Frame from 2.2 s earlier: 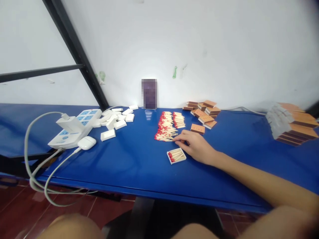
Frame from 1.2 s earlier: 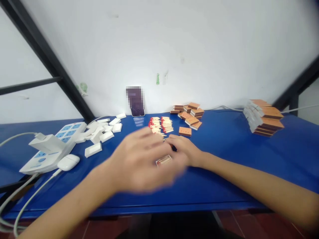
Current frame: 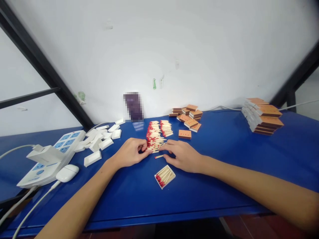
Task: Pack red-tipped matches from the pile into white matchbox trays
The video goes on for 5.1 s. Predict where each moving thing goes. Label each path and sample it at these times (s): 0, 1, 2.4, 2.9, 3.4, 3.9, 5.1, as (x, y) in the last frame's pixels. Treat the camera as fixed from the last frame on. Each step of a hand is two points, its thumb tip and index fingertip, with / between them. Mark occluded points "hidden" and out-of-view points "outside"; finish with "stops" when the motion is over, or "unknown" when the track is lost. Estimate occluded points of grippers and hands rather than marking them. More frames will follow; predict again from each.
small bunch of red-tipped matches: (156, 152) (155, 152) (157, 155) (156, 158) (156, 158) (159, 160) (160, 160)
left hand: (151, 151)/(141, 153) (146, 153)/(148, 154) (150, 151)/(150, 153) (151, 145)/(151, 148) (145, 155)/(148, 157) (146, 159)/(150, 160) (156, 161)/(155, 162)
right hand: (165, 155)/(159, 151) (165, 155)/(160, 153) (166, 156)/(161, 157) (165, 158)/(159, 157) (171, 156)/(163, 155) (166, 157)/(164, 157) (163, 170)/(162, 162)

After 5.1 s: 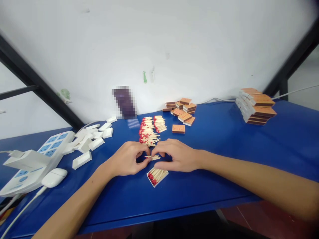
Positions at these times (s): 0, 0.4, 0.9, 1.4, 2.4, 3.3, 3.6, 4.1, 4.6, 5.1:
white matchbox tray with matches: (158, 175) (156, 169) (156, 169) (156, 169) (156, 169) (155, 170) (155, 169) (156, 169) stops
orange matchbox sleeve: (178, 129) (178, 129) (178, 129) (178, 129) (178, 129) (178, 129) (178, 129) (178, 129) (178, 129) (177, 143)
small bunch of red-tipped matches: (153, 157) (152, 155) (153, 153) (153, 154) (154, 153) (154, 167) (155, 168) (156, 168) stops
left hand: (150, 158)/(149, 159) (147, 156)/(147, 158) (149, 154)/(149, 156) (150, 155)/(148, 156) (150, 155)/(149, 156) (153, 177)/(148, 165) (153, 176)/(147, 167) (154, 176)/(151, 168) (156, 175)/(152, 167) (153, 166)/(152, 161)
right hand: (156, 167)/(155, 159) (158, 182)/(159, 163) (157, 153)/(157, 154) (158, 154)/(157, 157) (159, 153)/(160, 155) (161, 169)/(164, 171) (162, 168)/(165, 170) (162, 165)/(166, 167) (159, 163)/(160, 163) (174, 132)/(172, 129)

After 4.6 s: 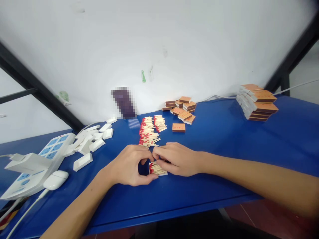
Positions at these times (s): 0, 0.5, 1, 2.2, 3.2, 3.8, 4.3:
orange matchbox sleeve: (179, 127) (177, 142) (175, 163) (172, 156) (163, 167) (168, 144) (284, 94)
left hand: (156, 175)/(152, 167) (153, 166)/(152, 161) (157, 172)/(150, 165) (157, 174)/(148, 169) (160, 179)/(147, 167) (126, 136)/(125, 136) (120, 137)/(120, 136)
right hand: (159, 163)/(159, 163) (174, 131)/(172, 129) (176, 172)/(171, 156) (170, 169)/(168, 157) (164, 181)/(158, 170) (172, 150)/(167, 149) (265, 104)/(265, 99)

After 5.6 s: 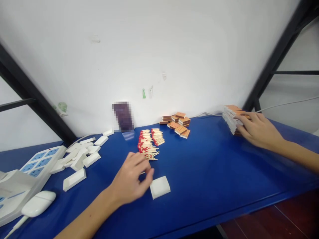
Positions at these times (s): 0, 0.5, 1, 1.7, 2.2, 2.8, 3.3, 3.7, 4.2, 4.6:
small bunch of red-tipped matches: (144, 163) (144, 163) (145, 163) (150, 165) (150, 166) (151, 168) stops
left hand: (150, 169)/(148, 177) (139, 167)/(138, 167) (141, 174)/(144, 166) (146, 169)/(149, 171) (148, 171)/(147, 162) (147, 173)/(147, 166) (145, 174)/(145, 177) (150, 169)/(148, 169) (142, 165)/(144, 165) (143, 164)/(143, 165)

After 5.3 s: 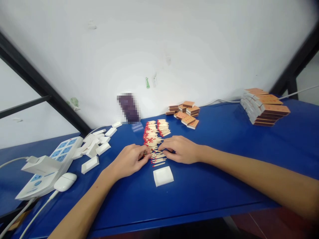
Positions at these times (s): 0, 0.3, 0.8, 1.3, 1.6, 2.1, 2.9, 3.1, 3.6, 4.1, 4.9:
left hand: (149, 155)/(149, 157) (149, 155)/(150, 155) (149, 154)/(149, 155) (149, 155)/(149, 157) (150, 155)/(149, 156) (148, 151)/(151, 150) (150, 162)/(149, 160) (150, 161)/(147, 161) (150, 159)/(141, 161) (151, 160)/(142, 161) (150, 156)/(142, 161)
right hand: (165, 153)/(160, 153) (165, 155)/(159, 155) (164, 156)/(157, 155) (165, 154)/(159, 154) (165, 154)/(159, 154) (166, 152)/(158, 152) (163, 168)/(162, 163) (164, 165)/(162, 165) (164, 163)/(161, 162) (164, 165)/(158, 165) (166, 163)/(157, 165)

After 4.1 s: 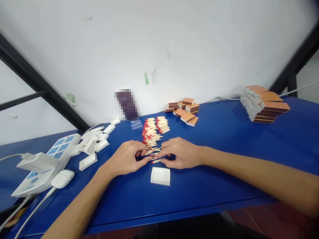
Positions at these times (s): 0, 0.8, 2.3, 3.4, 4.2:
right hand: (163, 161)/(157, 162) (164, 159)/(156, 162) (165, 156)/(158, 159) (163, 156)/(164, 160) (164, 157)/(159, 160)

